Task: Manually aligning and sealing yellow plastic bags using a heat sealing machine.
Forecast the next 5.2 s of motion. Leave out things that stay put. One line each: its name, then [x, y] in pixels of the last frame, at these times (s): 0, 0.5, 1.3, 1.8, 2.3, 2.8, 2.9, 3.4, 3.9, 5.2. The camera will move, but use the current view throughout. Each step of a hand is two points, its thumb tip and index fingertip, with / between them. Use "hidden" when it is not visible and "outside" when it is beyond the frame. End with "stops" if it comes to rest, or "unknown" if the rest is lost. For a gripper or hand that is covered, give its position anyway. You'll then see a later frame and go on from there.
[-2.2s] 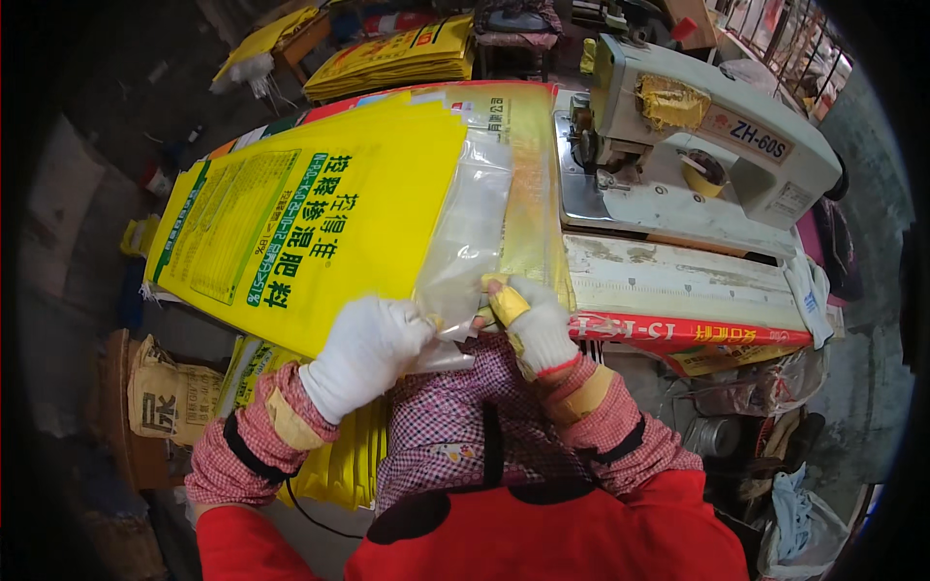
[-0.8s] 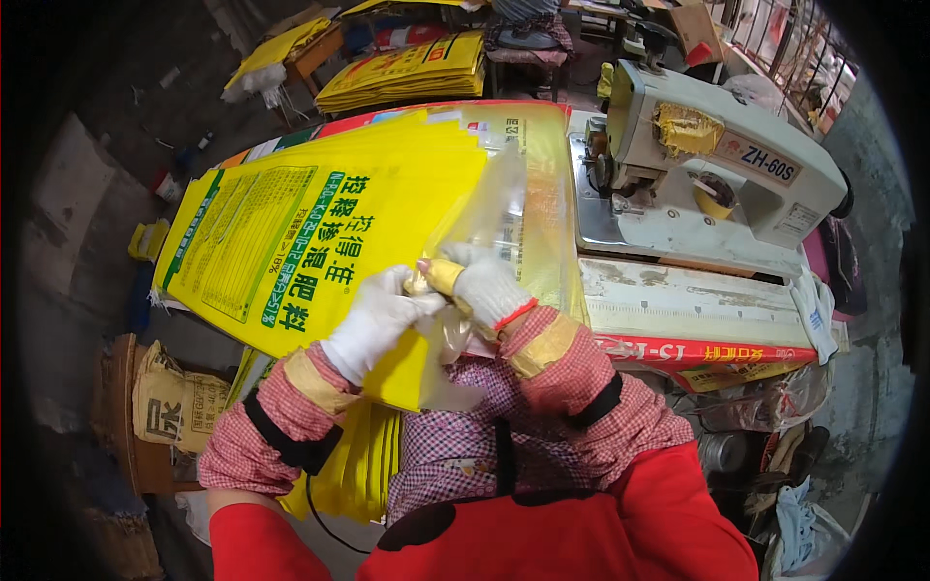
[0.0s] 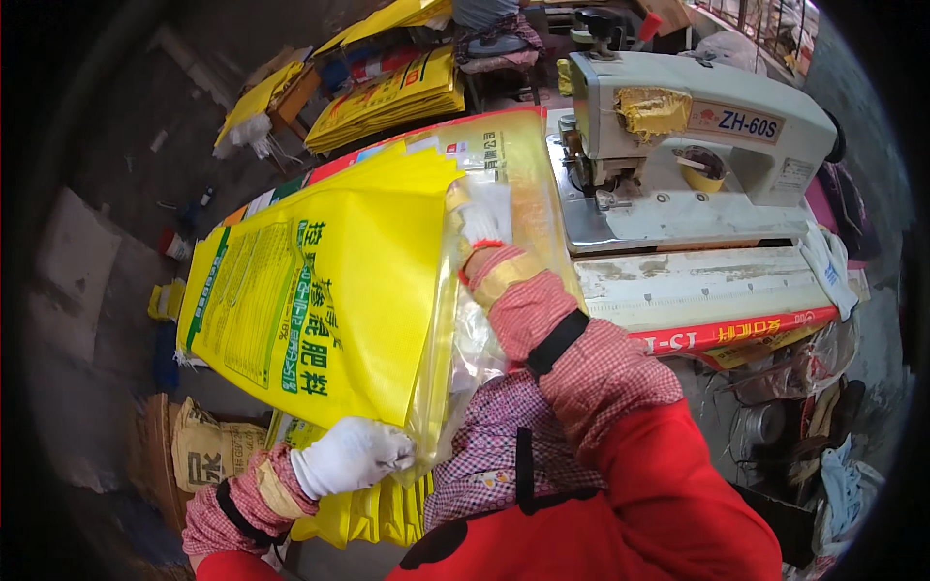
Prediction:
yellow printed plastic bag with clear liner: [320, 302] [338, 329] [363, 279] [402, 300] [426, 300] [472, 341] [479, 334] [491, 311] [492, 275] [533, 188]
left hand: [396, 459]/[401, 456] [437, 193]/[450, 173] [420, 20]/[418, 10] [473, 57]/[462, 56] [463, 60]/[456, 56] [528, 157]/[534, 150] [528, 172]/[537, 166] [548, 176]/[556, 169] [541, 147]/[544, 142] [490, 303]/[465, 249]
right hand: [443, 184]/[422, 191] [349, 298]/[368, 264] [415, 461]/[401, 448] [559, 286]/[577, 250] [510, 301]/[507, 299] [571, 309]/[556, 284] [617, 351]/[603, 336] [626, 354]/[622, 345] [607, 329]/[601, 296] [581, 244]/[580, 245]

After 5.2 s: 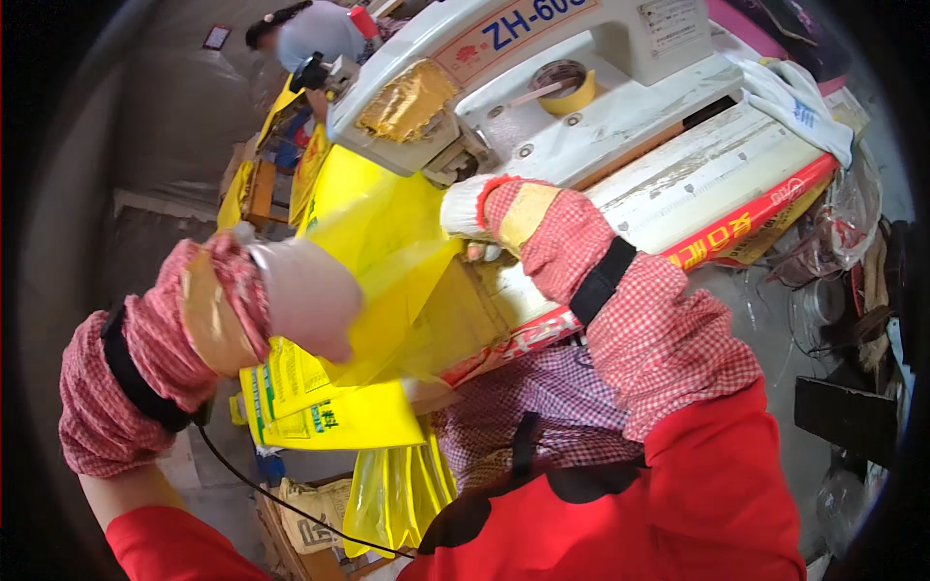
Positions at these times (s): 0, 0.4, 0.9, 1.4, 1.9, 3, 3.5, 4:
yellow printed plastic bag with clear liner: [366, 244] [360, 267] [342, 240] [355, 237] [360, 273] [356, 216] [343, 242] [297, 214]
left hand: [338, 374]/[318, 338] [444, 421]/[435, 420] [337, 360]/[329, 350] [429, 392]/[413, 371] [389, 434]/[387, 427] [455, 391]/[470, 355] [479, 359]/[475, 349] [404, 249]/[400, 245]
right hand: [471, 243]/[474, 242] [454, 294]/[464, 288] [409, 310]/[403, 308] [451, 331]/[439, 338] [452, 242]/[454, 260] [425, 239]/[425, 239] [483, 246]/[486, 237] [428, 266]/[426, 217]

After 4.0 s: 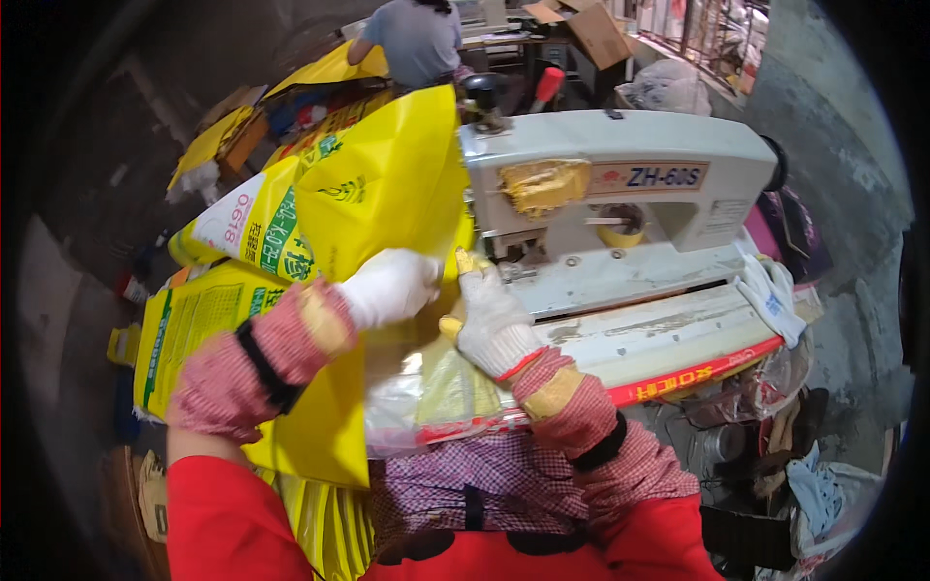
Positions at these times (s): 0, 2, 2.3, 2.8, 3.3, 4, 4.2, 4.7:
yellow printed plastic bag with clear liner: [341, 196] [293, 419] [268, 447] [246, 437] [226, 459] [173, 459] [198, 491] [265, 512]
left hand: [432, 291]/[427, 285] [323, 530]/[334, 509] [328, 540]/[335, 523] [348, 536]/[356, 522] [349, 533]/[353, 523] [189, 522]/[201, 511] [261, 571]/[270, 562] [370, 570]/[362, 574]
right hand: [447, 318]/[464, 272] [396, 553]/[388, 552] [429, 426]/[415, 409] [321, 377]/[312, 366] [399, 326]/[381, 292] [290, 385]/[281, 371] [281, 434]/[280, 430] [319, 463]/[319, 457]

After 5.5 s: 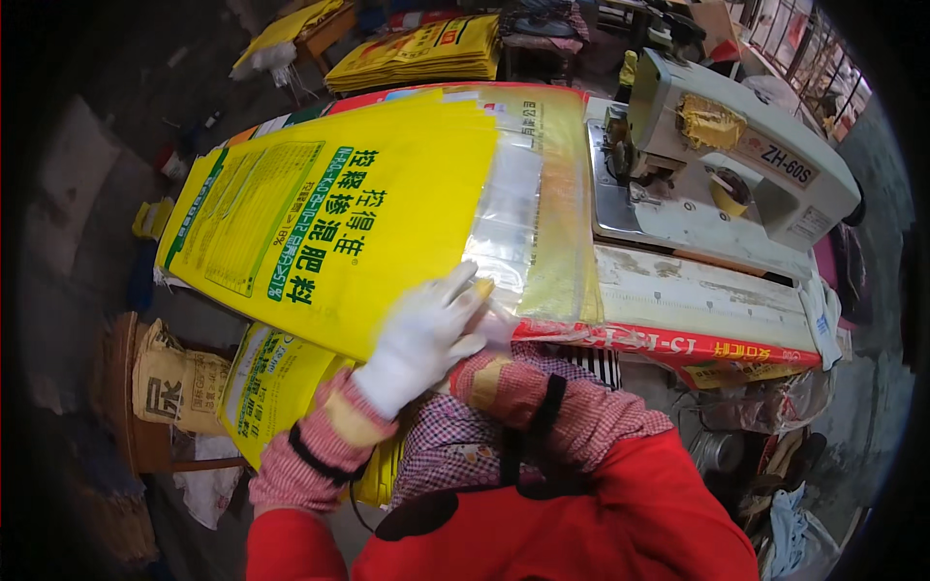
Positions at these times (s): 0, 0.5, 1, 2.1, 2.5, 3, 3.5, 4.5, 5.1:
yellow printed plastic bag with clear liner: [331, 225] [368, 225] [347, 243] [339, 243] [351, 284] [342, 263] [369, 218] [418, 253] [540, 277]
left hand: [472, 328]/[472, 301] [461, 355]/[477, 345] [443, 305]/[432, 297] [387, 457]/[393, 451] [475, 198]/[505, 155] [417, 127]/[432, 119] outside [525, 19]/[510, 16] [557, 140]/[567, 136]
right hand: [426, 380]/[421, 371] [502, 298]/[490, 306] [455, 286]/[474, 285] [490, 121]/[466, 136] [383, 217]/[386, 185] [394, 236]/[391, 218] [401, 417]/[396, 430] [525, 274]/[526, 270] [621, 341]/[617, 334]

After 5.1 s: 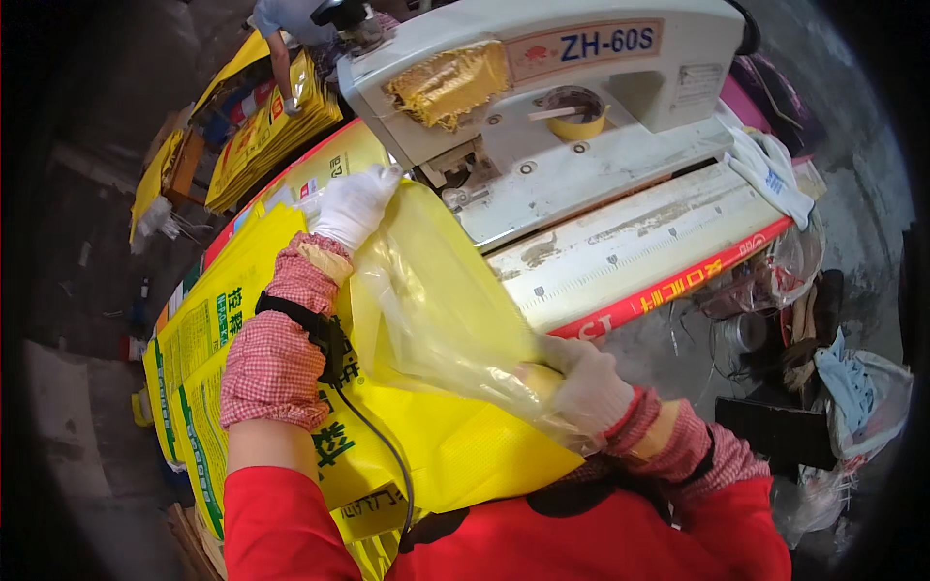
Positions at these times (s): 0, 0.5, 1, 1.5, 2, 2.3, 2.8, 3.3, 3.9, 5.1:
yellow printed plastic bag with clear liner: [371, 392] [366, 364] [379, 337] [337, 297] [356, 236] [357, 256] [337, 285] [330, 296] [314, 288] [341, 250]
left hand: [375, 186]/[384, 172] [405, 181]/[407, 179] [397, 175]/[402, 167] [365, 195]/[370, 181] [438, 371]/[438, 354] [415, 433]/[357, 379] [446, 487]/[439, 474] [462, 488]/[451, 483] [373, 474]/[366, 466] [505, 459]/[500, 433]
right hand: [513, 377]/[513, 365] [508, 389]/[525, 326] [515, 373]/[487, 335] [440, 238]/[446, 229] [428, 245]/[427, 234] [435, 244]/[432, 236] [452, 390]/[450, 375] [448, 281]/[460, 264] [468, 249]/[474, 241] [420, 242]/[407, 244]

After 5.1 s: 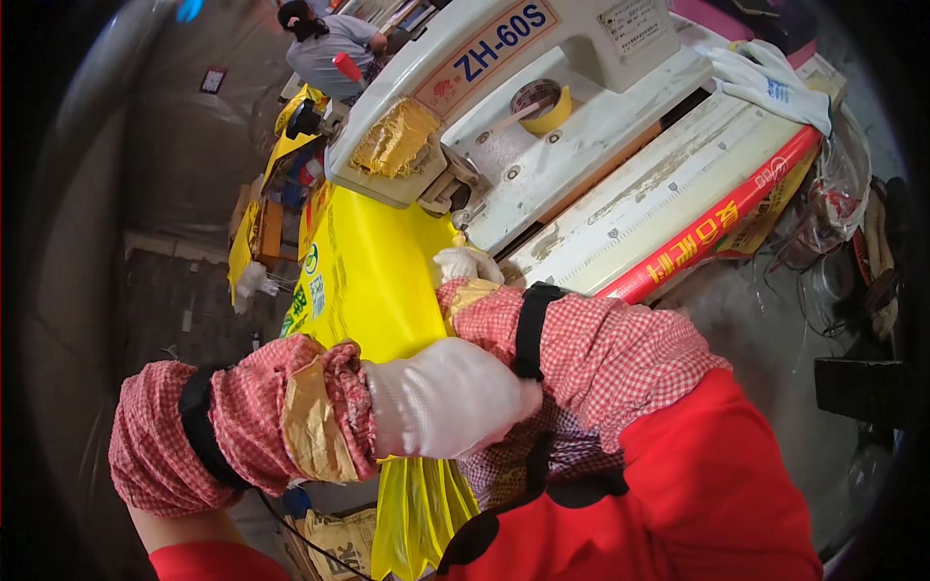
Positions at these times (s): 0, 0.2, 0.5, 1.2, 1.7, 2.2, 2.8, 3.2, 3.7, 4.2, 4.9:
yellow printed plastic bag with clear liner: [371, 276] [369, 239] [369, 293] [316, 243] [300, 301] [327, 337] [367, 392] [352, 407] [382, 383] [344, 413] [361, 420]
left hand: [501, 430]/[496, 407] [441, 375]/[446, 341] [459, 389]/[466, 377] [395, 275]/[399, 272] [235, 367]/[210, 348] [344, 401]/[340, 393] [296, 427]/[295, 423] [331, 306]/[336, 300] [354, 266]/[357, 267] [341, 472]/[328, 453] [394, 513]/[398, 490]
right hand: [453, 256]/[442, 260] [459, 268]/[453, 255] [474, 275]/[477, 273] [432, 284]/[419, 234] [376, 337]/[372, 328] [455, 284]/[443, 267] [418, 339]/[412, 322] [402, 353]/[410, 341] [450, 386]/[459, 371] [421, 411]/[416, 410] [492, 325]/[467, 298]

